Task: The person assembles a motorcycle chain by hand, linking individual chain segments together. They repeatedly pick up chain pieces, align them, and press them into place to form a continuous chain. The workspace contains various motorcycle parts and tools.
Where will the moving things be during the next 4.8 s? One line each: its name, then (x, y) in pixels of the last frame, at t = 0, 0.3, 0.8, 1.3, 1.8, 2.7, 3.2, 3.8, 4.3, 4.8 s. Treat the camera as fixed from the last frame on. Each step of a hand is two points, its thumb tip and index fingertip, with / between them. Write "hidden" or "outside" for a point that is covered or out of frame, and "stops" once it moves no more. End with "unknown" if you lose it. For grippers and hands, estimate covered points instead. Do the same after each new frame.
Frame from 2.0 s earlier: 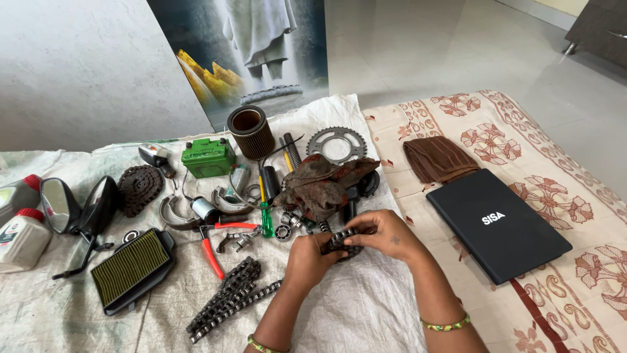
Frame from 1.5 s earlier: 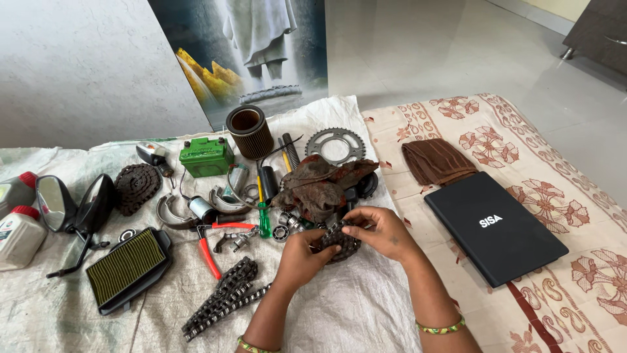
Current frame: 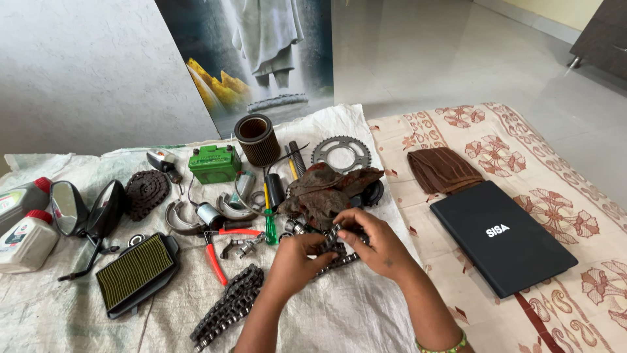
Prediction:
dark metal motorcycle chain: (333, 241) (327, 239) (324, 234) (330, 229) (338, 229) (338, 236) (342, 252) (337, 238) (333, 233) (331, 234)
left hand: (333, 258)/(328, 245) (324, 248)/(321, 234) (324, 239)/(321, 227) (320, 233)/(320, 224) (329, 239)/(330, 230) (334, 245)/(329, 234) (348, 266)/(343, 258) (336, 241)/(337, 236) (328, 235)/(331, 227) (331, 247)/(329, 234)
right hand: (339, 234)/(338, 224) (340, 236)/(340, 227) (332, 245)/(333, 235) (338, 231)/(336, 216) (348, 229)/(345, 212) (349, 227)/(346, 218) (356, 215)/(354, 210) (360, 213)/(357, 212) (336, 244)/(349, 224) (337, 244)/(348, 221)

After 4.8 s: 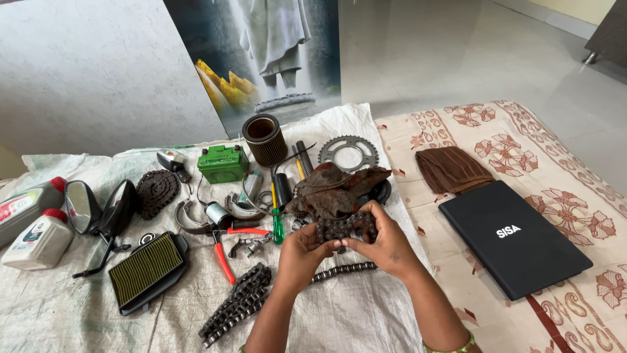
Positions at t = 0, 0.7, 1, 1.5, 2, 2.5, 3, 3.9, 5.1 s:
dark metal motorcycle chain: (337, 230) (339, 232) (350, 246) (337, 233) (322, 218) (341, 227) (344, 232) (346, 222) (357, 230)
left hand: (336, 244)/(335, 231) (342, 246)/(342, 233) (347, 262)/(344, 256) (330, 244)/(332, 232) (313, 222)/(310, 208) (339, 234)/(337, 223) (344, 242)/(342, 234) (343, 233)/(338, 219) (344, 248)/(341, 248)
right hand: (343, 241)/(354, 218) (349, 233)/(350, 218) (371, 210)/(377, 202) (379, 206)/(389, 195) (346, 246)/(343, 232) (352, 237)/(348, 221) (345, 237)/(345, 226) (357, 235)/(357, 221) (372, 238)/(369, 221)

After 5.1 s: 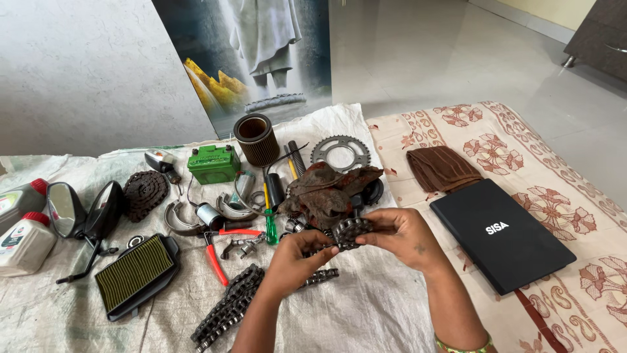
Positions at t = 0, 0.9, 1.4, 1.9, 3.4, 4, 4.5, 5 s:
dark metal motorcycle chain: (348, 233) (342, 246) (318, 219) (322, 215) (326, 218) (328, 236) stops
left hand: (335, 251)/(333, 252) (336, 263)/(329, 256) (318, 236)/(312, 237) (317, 231)/(314, 232) (328, 237)/(311, 239) (324, 259)/(317, 263) (319, 261)/(314, 250) (317, 256)/(313, 243)
right hand: (363, 241)/(359, 224) (350, 257)/(348, 243) (335, 232)/(329, 222) (332, 233)/(325, 225) (335, 228)/(333, 219) (341, 242)/(337, 222) stops

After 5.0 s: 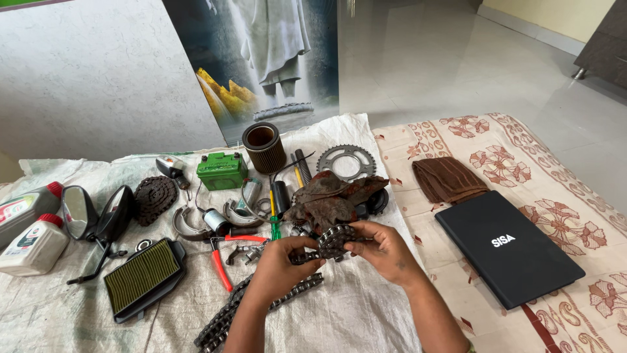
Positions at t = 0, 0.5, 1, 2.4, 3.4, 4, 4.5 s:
dark metal motorcycle chain: (334, 241) (334, 241) (335, 248) (328, 257) (325, 247) (325, 245) (329, 248)
left hand: (323, 263)/(319, 250) (322, 265)/(319, 252) (327, 271)/(319, 262) (327, 258)/(322, 246) (322, 242)/(317, 230) (323, 239)/(316, 229) (327, 242)/(319, 231)
right hand: (347, 247)/(342, 232) (343, 244)/(339, 231) (342, 254)/(340, 243) (330, 268)/(330, 244) (337, 254)/(332, 242) (334, 256)/(330, 243) (337, 244)/(329, 240)

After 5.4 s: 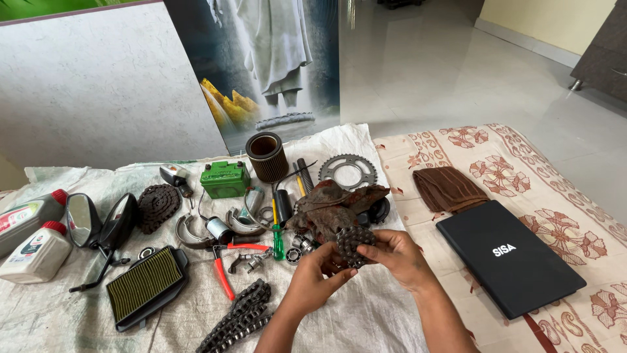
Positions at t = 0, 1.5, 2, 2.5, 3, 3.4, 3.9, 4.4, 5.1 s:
dark metal motorcycle chain: (353, 245) (345, 265) (334, 253) (326, 244) (333, 262) (331, 265) (330, 268) (326, 265) (327, 249)
left hand: (357, 273)/(346, 259) (338, 287)/(334, 276) (333, 271)/(327, 266) (332, 259)/(329, 251) (330, 264)/(325, 252) (327, 272)/(323, 260) (330, 282)/(323, 270) (326, 271)/(323, 257) (322, 251)/(317, 236)
right hand: (363, 248)/(356, 243) (352, 274)/(352, 265) (344, 259)/(341, 243) (341, 247)/(337, 239) (338, 267)/(337, 255) (341, 265)/(337, 253) (331, 262)/(330, 252) (339, 262)/(337, 254) (340, 258)/(334, 241)

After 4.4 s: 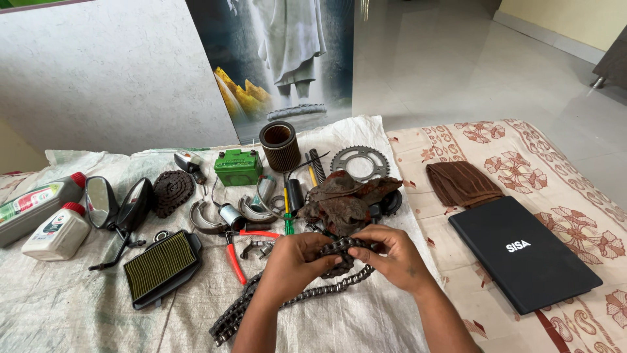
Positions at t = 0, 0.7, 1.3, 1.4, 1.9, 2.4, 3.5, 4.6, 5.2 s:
dark metal motorcycle chain: (339, 255) (341, 240) (341, 235) (341, 234) (340, 232) (343, 231) (360, 242) (356, 235) (351, 242)
left hand: (339, 261)/(337, 248) (335, 242)/(330, 226) (332, 235)/(326, 219) (331, 234)/(324, 218) (328, 234)/(325, 223) (329, 232)/(328, 223) (349, 267)/(349, 257) (351, 258)/(346, 254) (347, 264)/(339, 255)
right hand: (352, 253)/(350, 245) (353, 249)/(348, 232) (357, 242)/(356, 225) (358, 241)/(356, 224) (356, 243)/(356, 227) (355, 247)/(354, 232) (376, 251)/(371, 236) (370, 245)/(368, 230) (365, 251)/(361, 232)

